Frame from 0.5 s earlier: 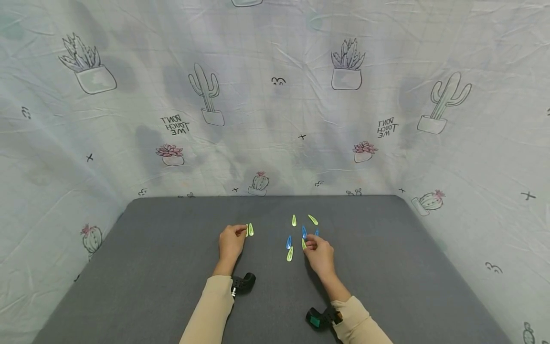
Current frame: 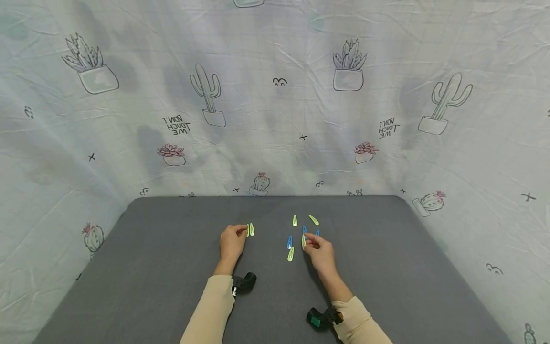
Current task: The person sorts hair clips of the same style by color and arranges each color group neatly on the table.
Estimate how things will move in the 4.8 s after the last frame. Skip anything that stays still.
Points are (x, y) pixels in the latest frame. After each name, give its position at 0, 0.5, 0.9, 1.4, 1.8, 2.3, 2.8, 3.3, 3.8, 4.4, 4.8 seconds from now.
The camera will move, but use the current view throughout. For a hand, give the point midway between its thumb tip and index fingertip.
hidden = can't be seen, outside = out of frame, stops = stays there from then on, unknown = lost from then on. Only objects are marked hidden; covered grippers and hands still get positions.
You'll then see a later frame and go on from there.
light green snap hair clip: (303, 242) (297, 240) (286, 236) (271, 230) (264, 227) (259, 229) stops
right hand: (302, 243) (296, 241) (284, 236) (269, 230) (262, 226) (257, 228) (256, 227) (255, 228) (259, 225) (281, 234) (288, 245)

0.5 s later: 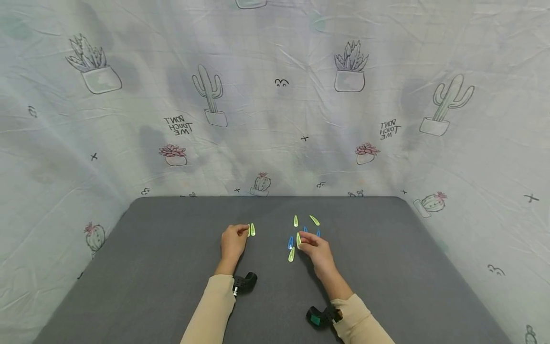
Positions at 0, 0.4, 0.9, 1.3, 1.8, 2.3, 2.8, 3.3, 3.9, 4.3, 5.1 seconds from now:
light green snap hair clip: (298, 241) (287, 237) (272, 230) (265, 227) (260, 229) stops
right hand: (297, 241) (285, 236) (270, 230) (263, 227) (258, 228) (257, 227) (256, 228) (260, 225) (282, 234) (289, 245) (292, 255)

